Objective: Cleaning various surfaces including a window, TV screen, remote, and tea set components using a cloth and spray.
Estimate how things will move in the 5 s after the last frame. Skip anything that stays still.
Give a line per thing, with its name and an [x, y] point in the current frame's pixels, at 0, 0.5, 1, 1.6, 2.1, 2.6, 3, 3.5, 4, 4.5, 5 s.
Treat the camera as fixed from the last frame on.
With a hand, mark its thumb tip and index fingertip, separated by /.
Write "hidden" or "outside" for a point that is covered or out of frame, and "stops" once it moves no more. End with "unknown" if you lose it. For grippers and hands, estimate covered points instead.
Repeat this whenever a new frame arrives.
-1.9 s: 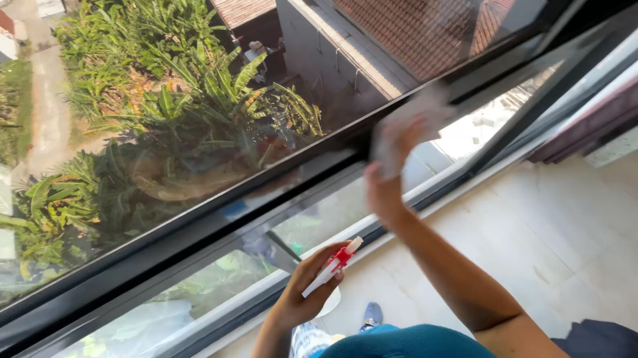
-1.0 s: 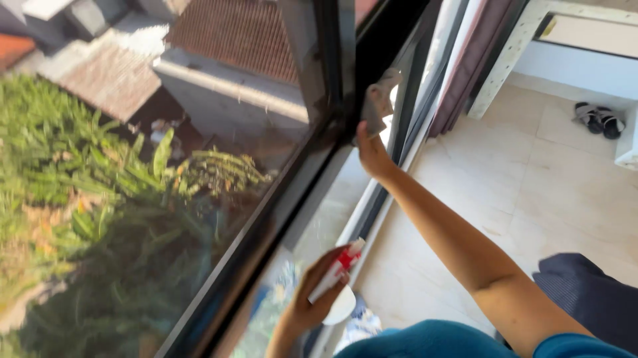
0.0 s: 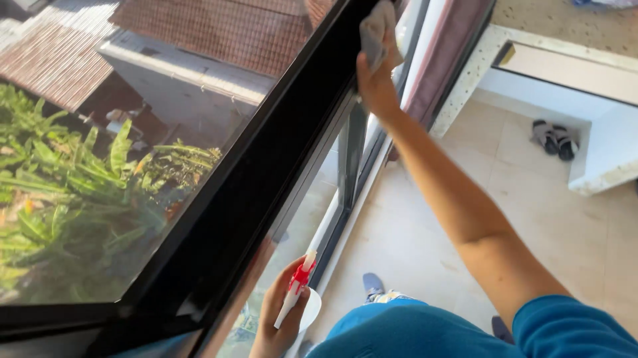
grey-beige cleaning cloth: [379, 35] [255, 174] [255, 239] [403, 40] [364, 86] [381, 82] [479, 255] outside outside outside outside
white spray bottle with red trigger: [299, 296] [302, 321] [313, 313] [310, 319] [333, 271] [325, 249] [332, 210] [454, 308] outside outside [632, 277]
left hand: [305, 288]/[304, 259] [300, 316]/[284, 290] [315, 300]/[298, 275] [312, 310]/[296, 286] [348, 257]/[337, 229] [335, 242]/[340, 214] [340, 206]/[357, 186] [499, 347]/[525, 346] outside outside outside
right hand: [362, 55]/[391, 27] [264, 197]/[263, 190] [269, 261]/[255, 242] [396, 56]/[400, 31] [345, 129]/[348, 94] [387, 93]/[382, 78] [519, 262]/[495, 238] outside outside outside outside

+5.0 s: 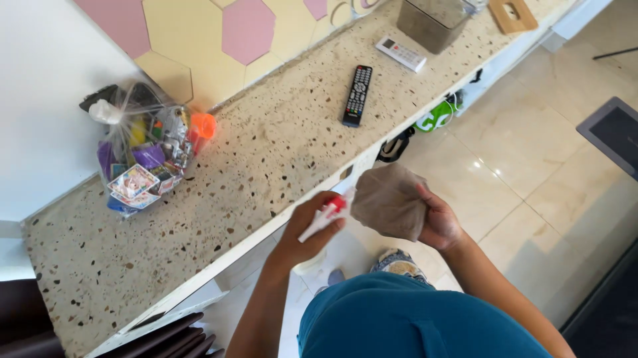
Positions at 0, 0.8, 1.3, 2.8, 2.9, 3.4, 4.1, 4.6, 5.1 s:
grey-beige cleaning cloth: [389, 201] [415, 64] [415, 64] outside outside outside outside outside outside
white spray bottle with red trigger: [319, 231] [272, 112] [255, 108] [256, 71] stops
left hand: [343, 222]/[341, 204] [285, 73]/[262, 70] [272, 82]/[251, 77] outside outside outside outside outside outside
right hand: [422, 183]/[392, 181] [419, 46]/[404, 50] [420, 41]/[406, 51] outside outside outside outside outside outside

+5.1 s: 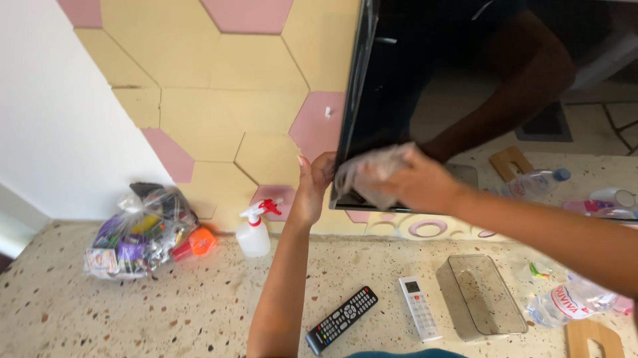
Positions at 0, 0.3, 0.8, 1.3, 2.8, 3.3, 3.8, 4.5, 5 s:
grey-beige cleaning cloth: [371, 175] [360, 30] outside [377, 166] [434, 212] [483, 189] outside outside [376, 194]
left hand: [300, 156]/[349, 154] [350, 156]/[351, 168] [322, 151]/[323, 162] [297, 150]/[313, 143] [296, 159]/[305, 152] [296, 159]/[303, 145] [286, 158]/[289, 148] [274, 153]/[286, 138] [278, 154]/[291, 139]
right hand: [399, 184]/[354, 179] [357, 65]/[350, 8] outside [396, 186]/[360, 172] [422, 217]/[422, 205] [452, 192]/[481, 188] outside outside [386, 207]/[362, 200]

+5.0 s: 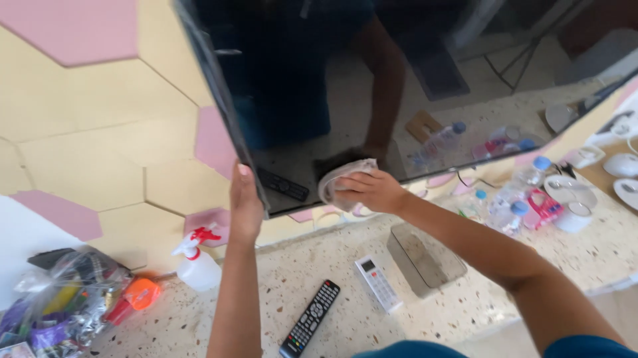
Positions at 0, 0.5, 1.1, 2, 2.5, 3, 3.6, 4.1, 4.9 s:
grey-beige cleaning cloth: [344, 182] [357, 121] [320, 40] [244, 27] outside [469, 89] [596, 103] outside [632, 74]
left hand: [240, 165]/[248, 146] [260, 163]/[268, 148] [265, 158]/[280, 148] [249, 150]/[264, 136] [312, 134]/[270, 99] [603, 12]/outside outside outside [471, 167]/[477, 126]
right hand: [356, 192]/[333, 191] [341, 143]/[320, 134] [307, 94]/[280, 54] [284, 59]/[226, 35] outside [461, 110]/[448, 96] [564, 113]/[592, 98] outside [582, 97]/[617, 75]

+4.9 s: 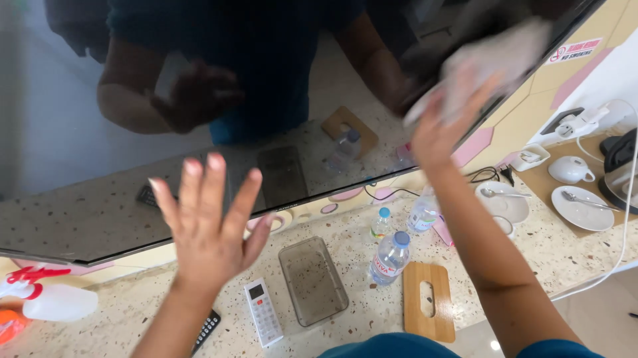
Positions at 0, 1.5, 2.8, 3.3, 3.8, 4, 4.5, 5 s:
grey-beige cleaning cloth: [483, 68] [412, 174] [447, 142] [387, 161] [270, 223] [383, 172] [241, 249] [290, 227]
left hand: [273, 210]/[253, 169] [246, 251]/[212, 233] [250, 258]/[215, 238] [204, 292]/[169, 267] [89, 307]/[22, 302] [68, 307]/[8, 299] [51, 313]/[24, 293] [46, 311]/[16, 292]
right hand: [441, 95]/[469, 69] [396, 178]/[386, 180] [419, 141]/[442, 129] [369, 163]/[382, 158] [244, 234]/[272, 211] [352, 180]/[377, 167] [231, 266]/[216, 250] [266, 245]/[283, 227]

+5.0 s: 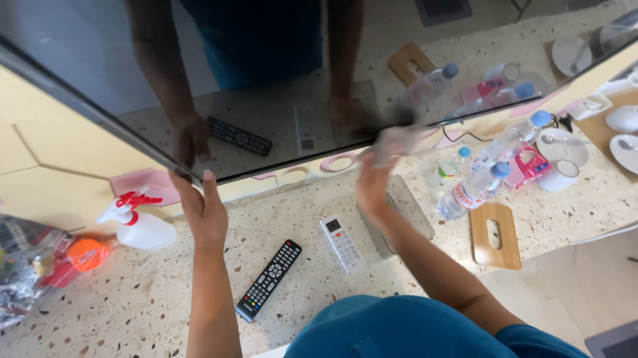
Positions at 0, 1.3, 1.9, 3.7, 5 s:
grey-beige cleaning cloth: [394, 144] [330, 28] outside outside hidden
left hand: [209, 172]/[179, 151] [197, 160]/[196, 141] [203, 155]/[212, 132] [330, 110]/[292, 50] outside
right hand: [370, 158]/[383, 146] [292, 104]/[279, 41] outside outside unknown

